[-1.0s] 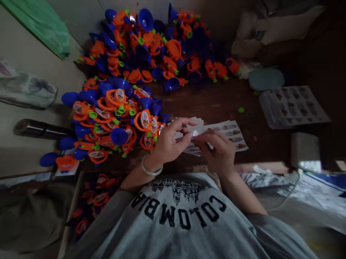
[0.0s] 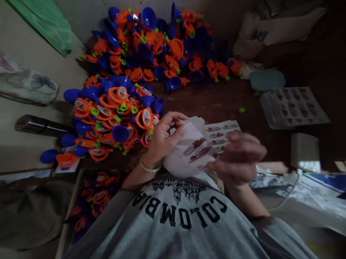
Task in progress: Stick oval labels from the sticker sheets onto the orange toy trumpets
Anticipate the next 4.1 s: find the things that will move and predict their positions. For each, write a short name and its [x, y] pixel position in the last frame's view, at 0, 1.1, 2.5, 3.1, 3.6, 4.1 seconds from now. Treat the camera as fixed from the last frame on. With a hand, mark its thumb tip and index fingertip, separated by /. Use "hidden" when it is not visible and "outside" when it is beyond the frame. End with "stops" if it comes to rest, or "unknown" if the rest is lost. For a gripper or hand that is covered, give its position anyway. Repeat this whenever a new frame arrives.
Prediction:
nearly used-up white sticker sheet: [188, 152] [194, 144] [192, 135] [194, 142] stops
orange toy trumpet with blue bell: hidden hidden [188, 65] [196, 125] [180, 122] [186, 127]
oval printed label: hidden [221, 115] [183, 47] [227, 73] [270, 73] [230, 87]
oval printed label: hidden hidden hidden [190, 99] [215, 117] [194, 128]
left hand: [189, 127]/[187, 121] [199, 125]/[199, 119] [195, 150]/[199, 137] [193, 130]/[194, 112] [185, 126]/[185, 117] [190, 141]/[183, 126]
right hand: [198, 145]/[202, 131] [206, 142]/[211, 131] [180, 78]/[182, 54] [202, 120]/[230, 90] [221, 120]/[272, 90] [201, 126]/[236, 99]

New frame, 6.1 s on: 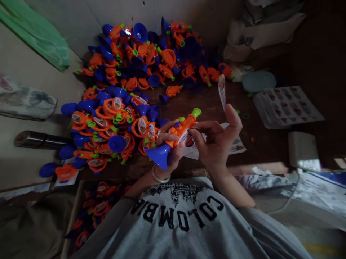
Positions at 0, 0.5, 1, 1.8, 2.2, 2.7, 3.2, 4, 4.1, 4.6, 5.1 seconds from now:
nearly used-up white sticker sheet: [191, 149] [191, 149] [191, 149] [191, 149] [191, 149] [191, 149] [191, 149] [191, 149] [191, 149] [187, 142] [188, 146]
orange toy trumpet with blue bell: [176, 135] [177, 134] [182, 133] [187, 133] [187, 132] [186, 130] [171, 127] [134, 117] stops
oval printed label: [222, 91] [202, 94] [190, 118] [185, 138] [186, 137] [183, 137] [160, 127] [138, 117] stops
right hand: [188, 131]/[223, 106] [187, 132]/[215, 99] [177, 160]/[188, 140] [193, 131]/[199, 130] [192, 130]/[198, 130] [189, 130]/[192, 129] [187, 127]/[205, 103] [192, 140]/[194, 125] [192, 140]/[195, 125] [193, 139]/[199, 125] [201, 142]/[209, 128]

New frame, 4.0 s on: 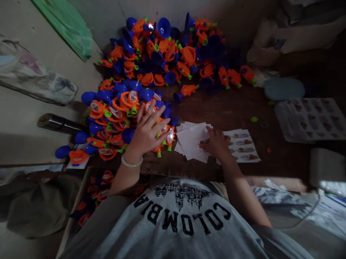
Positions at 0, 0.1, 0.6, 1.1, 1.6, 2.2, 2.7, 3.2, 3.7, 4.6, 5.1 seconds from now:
nearly used-up white sticker sheet: [196, 142] [196, 142] [200, 143] [206, 147] [217, 152] [216, 148] [215, 152] [215, 151] [216, 150] [199, 140] [199, 140]
orange toy trumpet with blue bell: [187, 91] [187, 91] [187, 91] [187, 91] [187, 91] [187, 91] [187, 91] [187, 91] [187, 91] [186, 91] [198, 102]
oval printed label: hidden hidden hidden hidden hidden hidden [243, 127] [234, 138] [213, 103] [194, 72] [218, 63]
oval printed label: hidden hidden hidden hidden hidden hidden hidden hidden hidden [190, 75] [201, 84]
left hand: [170, 136]/[174, 124] [183, 143]/[189, 134] [201, 135]/[202, 125] [204, 126]/[202, 119] [206, 127]/[207, 121] [204, 131]/[208, 130] [199, 121]/[201, 120] [202, 127]/[205, 128] [202, 123]/[205, 124] [201, 153]/[199, 136] [191, 140]/[186, 123]
right hand: [202, 142]/[206, 128] [202, 142]/[207, 128] [204, 141]/[212, 128] [215, 145]/[226, 132] [215, 155]/[227, 133] [223, 152]/[215, 156] [224, 165]/[252, 143] [227, 159]/[248, 147] [229, 170]/[247, 164] [186, 101]/[188, 81] [200, 105]/[212, 73]

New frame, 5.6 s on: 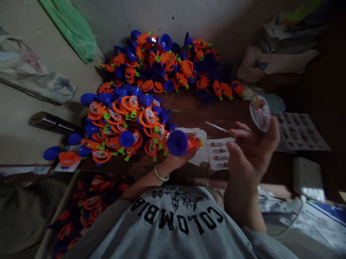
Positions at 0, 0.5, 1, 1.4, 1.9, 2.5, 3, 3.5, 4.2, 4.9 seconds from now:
orange toy trumpet with blue bell: [185, 143] [191, 141] [194, 142] [193, 142] [191, 142] [192, 139] [196, 135] [200, 137] stops
oval printed label: [260, 113] [237, 120] [236, 122] [233, 122] [236, 120] [231, 110] [206, 126] [200, 144] [197, 143] [196, 143]
oval printed label: [216, 127] [200, 147] [199, 147] [197, 146] [195, 145] [193, 144] hidden hidden hidden hidden
left hand: [196, 149]/[195, 138] [196, 154]/[189, 134] [200, 155]/[191, 131] [195, 150]/[189, 131] [193, 150]/[186, 133] [189, 147]/[187, 129] [200, 146]/[194, 127] [199, 153]/[197, 130] [199, 149]/[198, 131] [198, 148]/[195, 131]
right hand: [221, 143]/[268, 116] [208, 143]/[245, 125] [208, 143]/[244, 125] [206, 142]/[242, 125] [204, 140]/[242, 127] [208, 137]/[243, 111] [192, 159]/[214, 134] [205, 138]/[207, 139] [204, 139]/[205, 138] [201, 138]/[213, 127]

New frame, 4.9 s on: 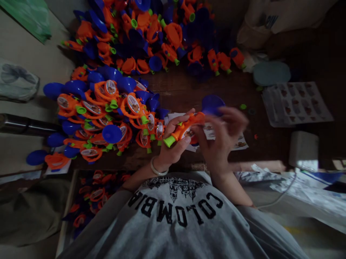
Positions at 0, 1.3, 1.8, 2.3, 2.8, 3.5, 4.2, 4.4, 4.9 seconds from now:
full sheet of oval stickers: [231, 137] [231, 137] [231, 137] [231, 137] [231, 137] [213, 134] [210, 130] [207, 134] [198, 139]
left hand: [191, 138]/[187, 118] [100, 126]/[85, 116] [68, 149]/[50, 146] [51, 164]/[31, 160] [195, 156]/[199, 139] [198, 125]/[196, 116] [196, 136]/[194, 132] [197, 136]/[194, 135] [187, 126]/[189, 132]
right hand: [194, 125]/[208, 111] [135, 139]/[131, 107] [140, 139]/[139, 110] [190, 139]/[193, 123] [223, 152]/[213, 144] [223, 154]/[218, 153] [224, 136]/[223, 134] [218, 135]/[221, 128] [193, 155]/[188, 159]

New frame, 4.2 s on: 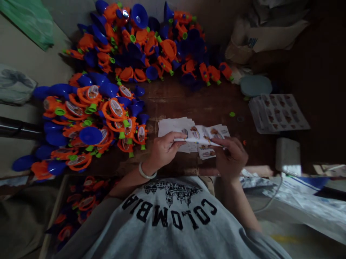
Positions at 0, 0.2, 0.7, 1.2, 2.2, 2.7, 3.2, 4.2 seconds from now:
full sheet of oval stickers: [199, 135] [197, 139] [187, 144] [184, 137] [181, 136] [181, 138] [181, 138] hidden
orange toy trumpet with blue bell: hidden hidden hidden hidden [204, 71] [206, 93] [167, 119] [181, 131]
oval printed label: hidden hidden hidden [201, 116] [210, 54] [275, 49] [328, 68] [235, 102]
oval printed label: hidden hidden hidden hidden hidden [232, 68] [247, 85] [189, 133]
left hand: [186, 141]/[185, 137] [187, 141]/[185, 140] [178, 131]/[181, 137] [177, 131]/[182, 134] [173, 128]/[178, 124] [182, 119]/[181, 109] [181, 120]/[178, 109] [186, 142]/[187, 124]
right hand: [212, 142]/[212, 139] [207, 140]/[210, 134] [183, 159]/[178, 163] [191, 142]/[205, 130] [200, 81]/[208, 57] [220, 85]/[274, 56] [233, 118]/[322, 90] [195, 131]/[243, 113]

